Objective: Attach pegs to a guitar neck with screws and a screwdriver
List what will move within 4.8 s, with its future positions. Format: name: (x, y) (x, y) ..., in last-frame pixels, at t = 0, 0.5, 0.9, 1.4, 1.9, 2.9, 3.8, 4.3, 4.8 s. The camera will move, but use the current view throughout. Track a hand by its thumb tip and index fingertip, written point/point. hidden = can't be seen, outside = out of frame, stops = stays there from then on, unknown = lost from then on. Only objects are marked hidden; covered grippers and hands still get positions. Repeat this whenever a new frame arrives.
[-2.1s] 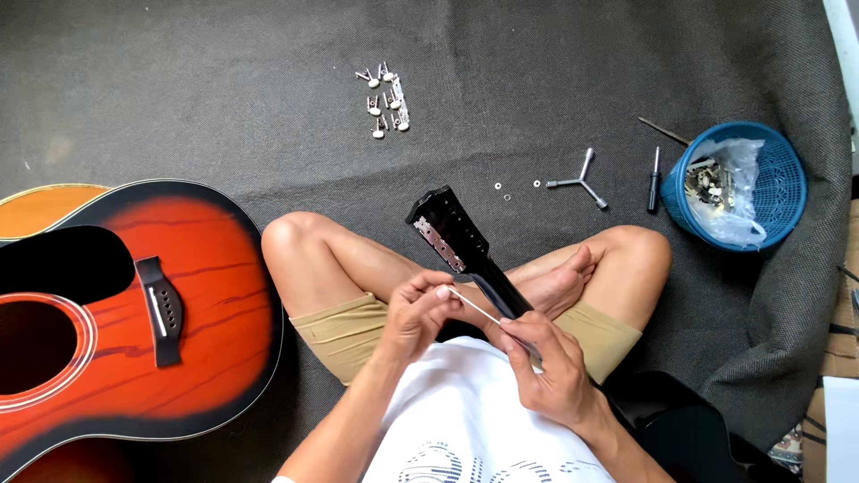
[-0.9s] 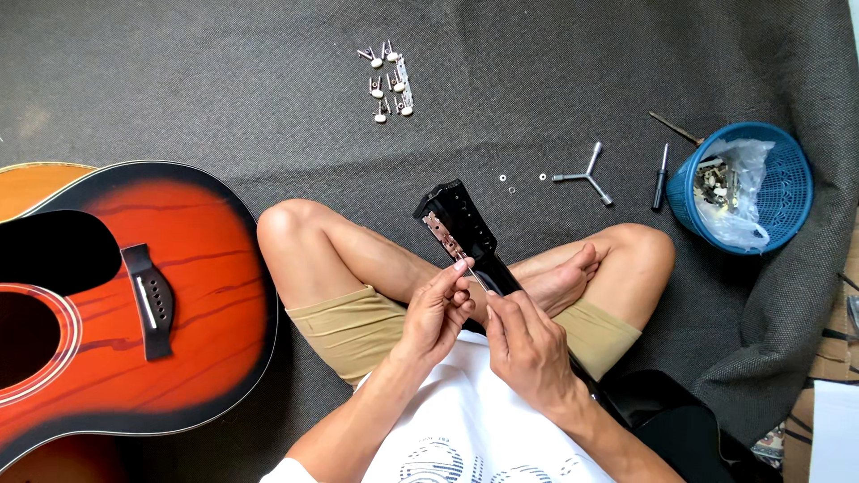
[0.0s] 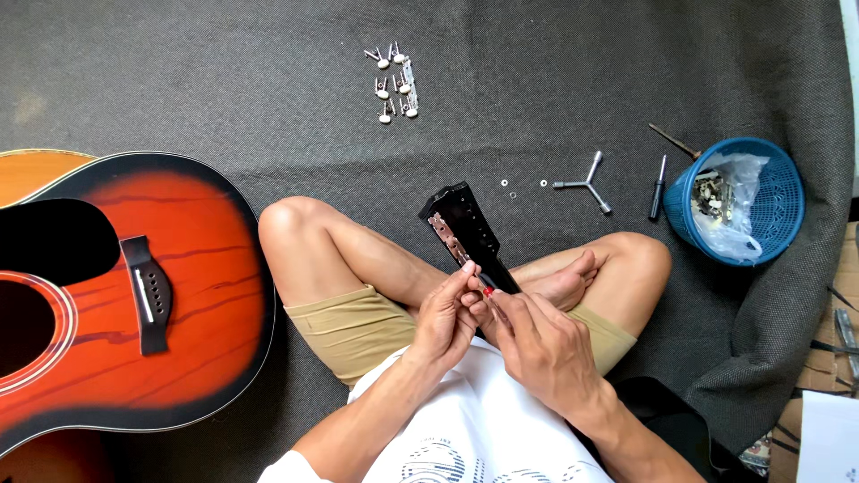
screwdriver with red and clear handle: (491, 295) (495, 303) (494, 298) (583, 265) (588, 264) (592, 256) (532, 361) (509, 348) (486, 307)
small metal screw: hidden hidden hidden hidden hidden hidden (471, 289) (465, 278) (457, 253)
left hand: (471, 266)/(475, 268) (484, 285)/(496, 283) (479, 281)/(495, 318) (376, 171)/(385, 205) (370, 107)/(369, 101) (355, 125)/(365, 136) (464, 288)/(466, 293) (458, 278)/(463, 279) (450, 252)/(453, 262)
right hand: (497, 312)/(496, 298) (480, 307)/(505, 305) (491, 299)/(513, 316) (606, 249)/(605, 286) (599, 263)/(602, 266) (593, 270)/(596, 263) (525, 367)/(529, 351) (506, 353)/(506, 341) (486, 311)/(482, 300)

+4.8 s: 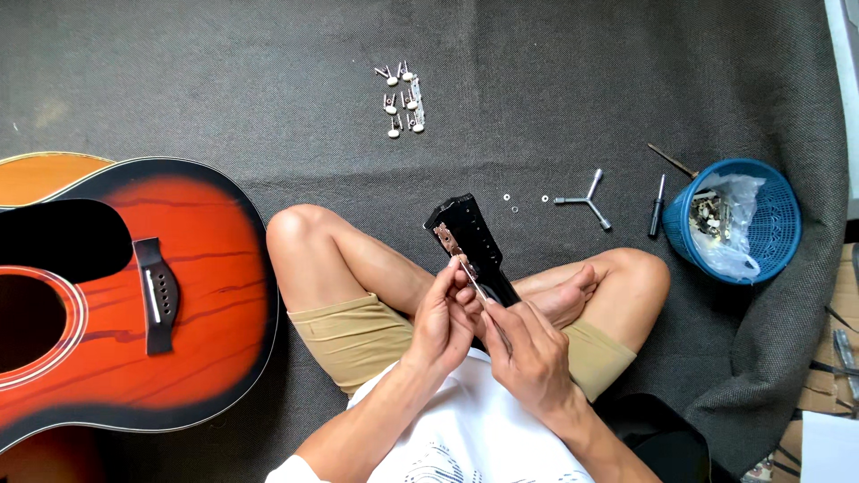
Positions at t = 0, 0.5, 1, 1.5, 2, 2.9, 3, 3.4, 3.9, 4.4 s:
screwdriver with red and clear handle: (490, 313) (485, 291) (480, 287) (480, 285) (474, 280) (507, 277) (536, 280) (516, 323) (510, 304) (511, 305)
left hand: (455, 261)/(458, 270) (455, 260)/(453, 260) (455, 257)/(459, 252) (464, 262)/(473, 261) (468, 263)/(480, 264) (463, 260)/(450, 242) (475, 282)/(454, 251) (473, 285)/(469, 278) stops
right hand: (489, 316)/(487, 306) (486, 299)/(485, 286) (479, 300)/(478, 287) (486, 302)/(485, 288) (479, 296)/(480, 286) (497, 270)/(505, 278) (523, 281)/(529, 270) (517, 323)/(512, 306) (509, 309)/(503, 293) (513, 314)/(521, 307)

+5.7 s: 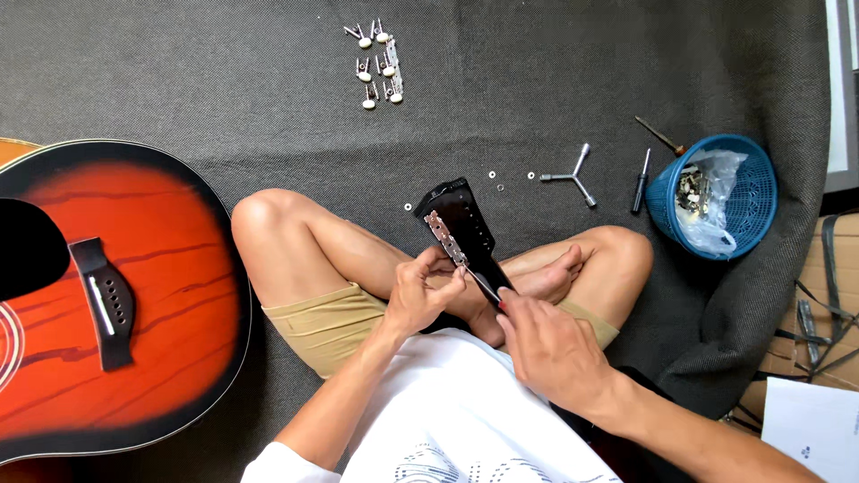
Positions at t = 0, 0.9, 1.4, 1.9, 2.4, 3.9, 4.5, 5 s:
screwdriver with red and clear handle: (499, 303) (498, 299) (538, 276) (543, 276) (541, 285) (517, 266) (531, 272) (542, 283)
guitar with black neck and headstock: (498, 282) (505, 282) (536, 267) (540, 266) (538, 271) (529, 258) (529, 272) (532, 279)
left hand: (463, 271)/(451, 272) (467, 269)/(448, 276) (492, 251)/(490, 243) (497, 249)/(493, 241) stops
right hand: (504, 320)/(503, 291) (510, 315)/(497, 296) (558, 302)/(540, 272) (547, 288)/(548, 281) (564, 301)/(562, 284) (532, 286)/(516, 268) (545, 287)/(534, 276) (550, 297)/(552, 283)

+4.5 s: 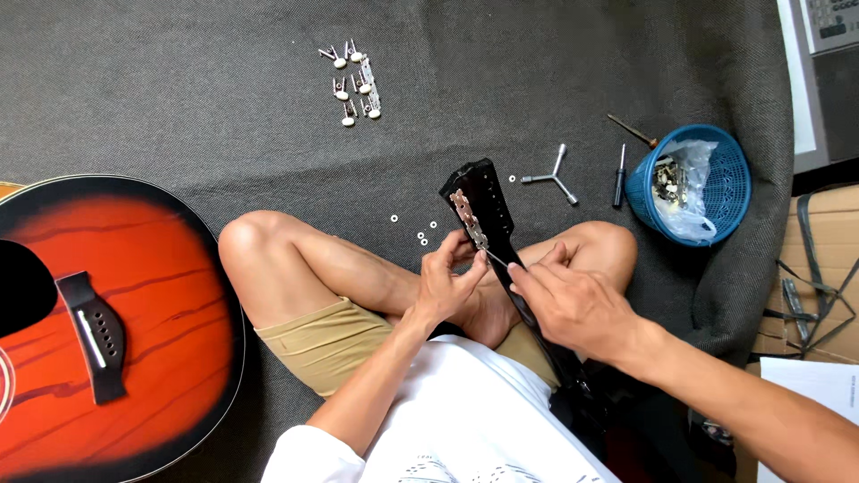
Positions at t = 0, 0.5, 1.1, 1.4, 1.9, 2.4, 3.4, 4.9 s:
screwdriver with red and clear handle: (511, 270) (522, 280) (525, 276) (525, 283) (517, 283) (526, 283) (516, 282) (517, 270)
left hand: (483, 254)/(478, 237) (479, 254)/(477, 239) (478, 256)/(478, 247) (480, 255)/(478, 247) (474, 256)/(475, 248) (477, 257)/(475, 251) (472, 255)/(471, 249) (472, 241)/(466, 233)
right hand: (525, 283)/(514, 273) (531, 292)/(532, 278) (527, 284)/(537, 284) (543, 302)/(542, 284) (540, 297)/(529, 278) (536, 295)/(541, 285) (515, 291)/(525, 294) (525, 282)/(527, 275)

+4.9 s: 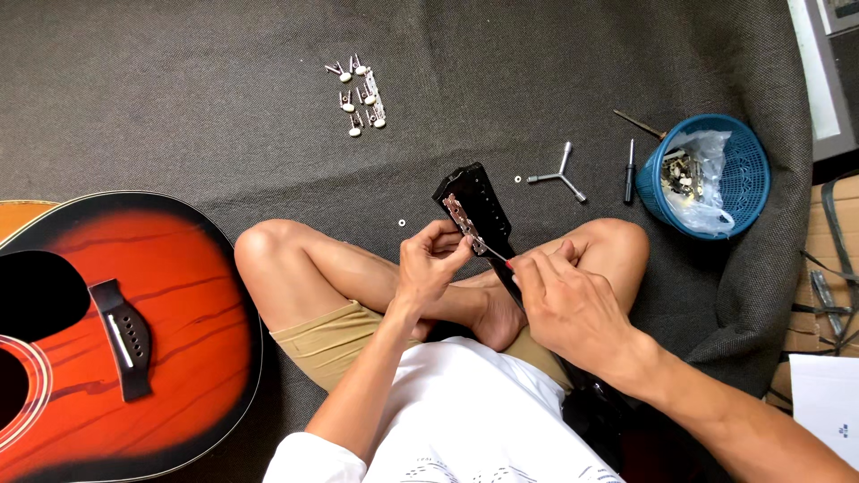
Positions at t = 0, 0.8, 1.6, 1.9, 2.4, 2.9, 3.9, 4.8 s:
right hand: (517, 276)/(521, 269) (508, 275)/(519, 270) (516, 268)/(520, 264) (524, 268)/(511, 271) (534, 258)/(519, 270) (521, 272)/(516, 269) (518, 271)/(528, 272) (518, 283)/(520, 279)

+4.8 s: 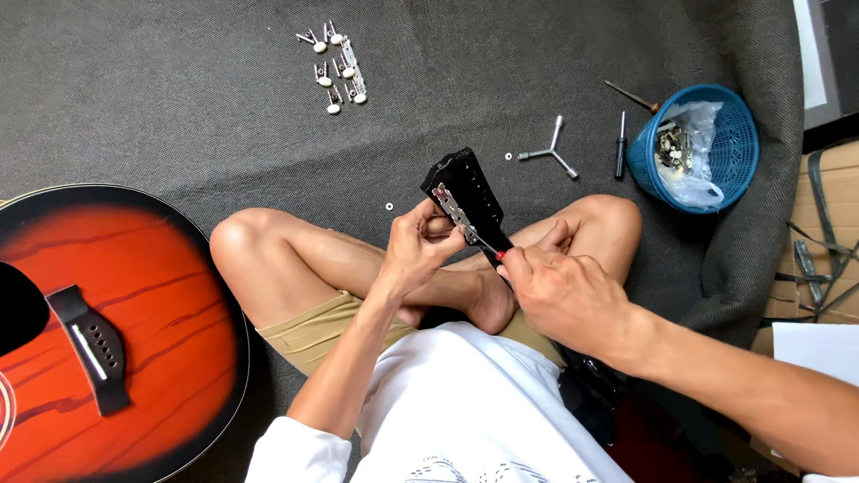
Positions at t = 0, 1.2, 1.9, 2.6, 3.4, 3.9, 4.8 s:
right hand: (525, 271)/(526, 267) (517, 271)/(524, 264) (518, 273)/(504, 253) (533, 270)/(522, 260) (514, 268)/(514, 262) (509, 271)/(517, 242) (521, 253)/(519, 247)

